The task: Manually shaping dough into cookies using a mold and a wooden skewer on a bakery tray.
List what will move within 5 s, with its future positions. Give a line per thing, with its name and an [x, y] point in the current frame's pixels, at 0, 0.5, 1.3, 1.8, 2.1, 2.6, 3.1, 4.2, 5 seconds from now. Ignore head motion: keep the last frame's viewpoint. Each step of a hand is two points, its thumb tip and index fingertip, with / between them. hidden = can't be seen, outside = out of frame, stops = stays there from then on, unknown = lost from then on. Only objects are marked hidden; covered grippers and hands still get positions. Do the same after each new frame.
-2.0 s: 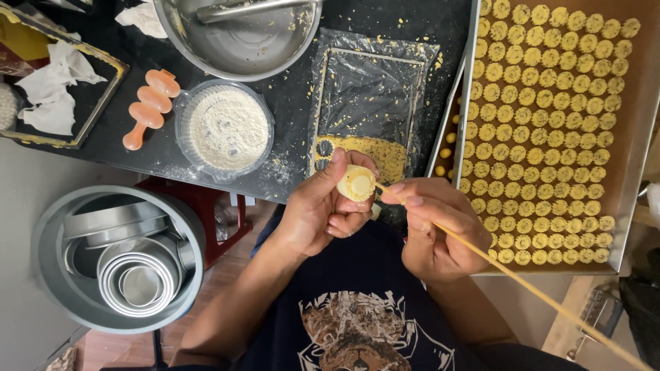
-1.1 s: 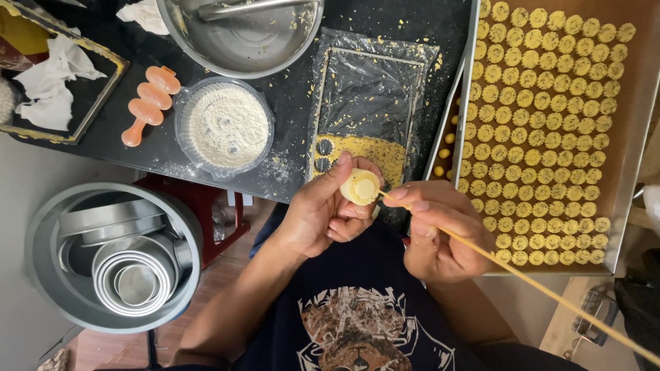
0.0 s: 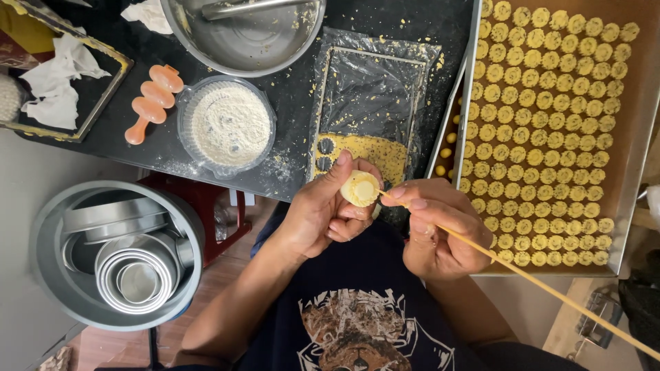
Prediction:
long wooden skewer: [519, 273] [519, 273] [529, 239] [522, 257] [510, 276] [517, 275] [515, 275] [520, 265] [525, 271]
left hand: [338, 151]/[374, 186] [346, 161]/[376, 184] [346, 164]/[372, 173] [338, 151]/[375, 178] stops
right hand: [420, 214]/[421, 200] [423, 213]/[429, 201] [449, 203]/[451, 183] [427, 216]/[433, 197] [418, 207]/[420, 199] [421, 212]/[418, 199] [421, 212]/[420, 197] [422, 221]/[423, 199] [432, 219]/[439, 201]

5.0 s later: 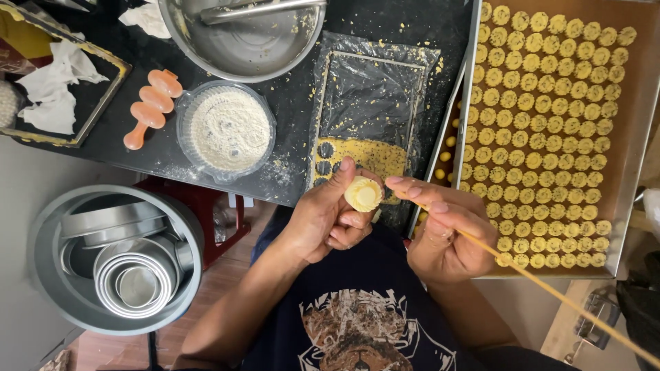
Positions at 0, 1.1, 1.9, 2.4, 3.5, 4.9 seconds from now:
long wooden skewer: [526, 275] [523, 263] [524, 249] [522, 274] [522, 257] [518, 250]
left hand: [338, 158]/[375, 191] [348, 163]/[381, 192] [344, 164]/[379, 184] [343, 165]/[377, 186] [343, 162]/[381, 189] [343, 158]/[370, 209]
right hand: [433, 223]/[440, 204] [432, 221]/[435, 199] [434, 219]/[443, 198] [424, 208]/[424, 197] [426, 223]/[432, 202] [439, 232]/[448, 208]

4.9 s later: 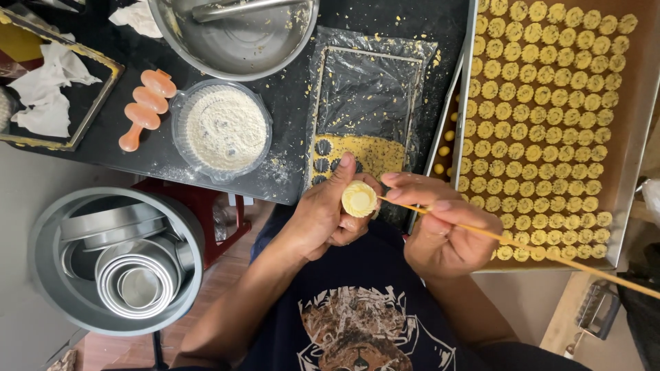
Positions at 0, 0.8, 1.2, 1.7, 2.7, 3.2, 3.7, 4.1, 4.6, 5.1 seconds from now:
long wooden skewer: [521, 245] [521, 256] [535, 232] [527, 245] [518, 258] [520, 245] [521, 257] [517, 252] [519, 247] [519, 264]
left hand: [341, 155]/[370, 206] [344, 159]/[381, 184] [342, 163]/[372, 189] [340, 159]/[374, 190] [342, 160]/[377, 190] [341, 158]/[378, 193] [343, 158]/[377, 197] stops
right hand: [440, 228]/[448, 204] [427, 216]/[441, 198] [454, 212]/[465, 196] [420, 218]/[439, 205] [416, 207]/[428, 194] [422, 212]/[435, 199] [423, 219]/[437, 206] [420, 211]/[429, 198] [427, 215]/[439, 202] [426, 221]/[435, 206]

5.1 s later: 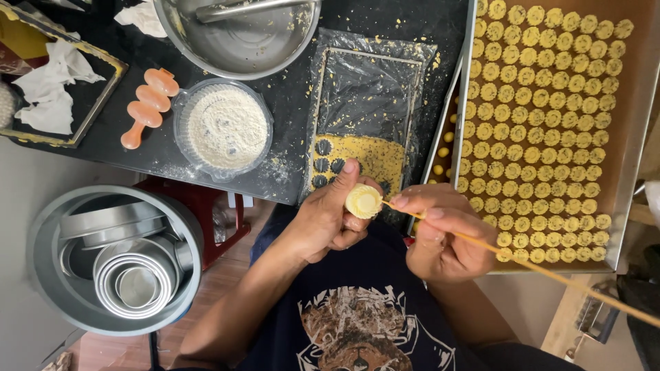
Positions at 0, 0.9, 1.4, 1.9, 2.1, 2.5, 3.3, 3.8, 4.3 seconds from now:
long wooden skewer: [522, 263] [522, 252] [519, 252] [520, 272] [518, 262] [519, 265] [524, 256] [523, 249] [527, 239]
right hand: [428, 220]/[437, 205] [430, 215]/[440, 200] [423, 216]/[435, 199] [414, 216]/[419, 206] [421, 221]/[425, 208] [423, 220]/[428, 209] [425, 220]/[428, 209] [428, 220]/[434, 206] [426, 214]/[430, 202]

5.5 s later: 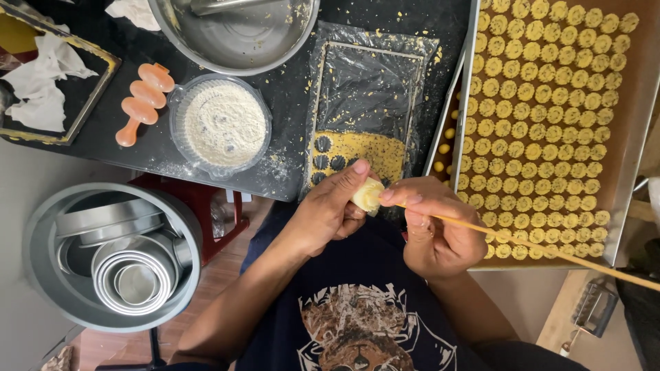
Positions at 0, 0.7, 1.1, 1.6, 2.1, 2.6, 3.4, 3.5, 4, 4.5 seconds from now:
small cream plastic cookie mold: [367, 195] [365, 192] [357, 186] [358, 180] [356, 177] [352, 175] [349, 173] [348, 174] [351, 177] [350, 179]
long wooden skewer: [523, 242] [524, 255] [528, 249] [513, 253] [509, 253] [495, 258] [504, 254] [500, 253] [509, 241] [511, 243]
left hand: [358, 164]/[376, 192] [350, 159]/[373, 189] [342, 157]/[366, 188] [341, 159]/[363, 171] [340, 158]/[357, 172] [334, 155]/[355, 164] [329, 152]/[353, 162] [328, 151]/[354, 162] [327, 150]/[358, 166] [327, 150]/[359, 171]
right hand: [414, 210]/[415, 197] [412, 216]/[414, 205] [412, 210]/[414, 201] [407, 210]/[409, 198] [403, 208]/[404, 199] [397, 205]/[399, 196] [401, 207]/[400, 202] [405, 205]/[402, 198] stops

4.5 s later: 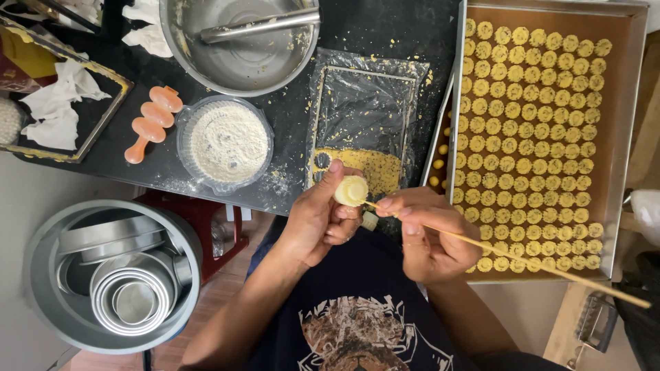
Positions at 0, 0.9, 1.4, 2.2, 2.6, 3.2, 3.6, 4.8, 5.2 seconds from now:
small cream plastic cookie mold: [352, 191] [355, 192] [354, 192] [354, 192] [353, 190] [349, 193] [349, 192] [351, 195] [357, 203]
long wooden skewer: [506, 254] [511, 269] [516, 268] [513, 262] [495, 270] [490, 270] [486, 268] [504, 249] [518, 240]
left hand: [330, 163]/[360, 183] [332, 162]/[362, 185] [333, 162]/[362, 185] [335, 163]/[363, 186] [333, 164]/[360, 182] [330, 167]/[357, 184] [330, 167]/[357, 182] [335, 166]/[360, 193] [347, 177]/[362, 197]
right hand: [410, 217]/[406, 211] [413, 224]/[411, 219] [417, 217]/[414, 211] [414, 221]/[413, 217] [399, 227]/[400, 222] [402, 225]/[400, 220] [394, 226]/[394, 220] [411, 211]/[406, 207] [425, 207]/[422, 202]

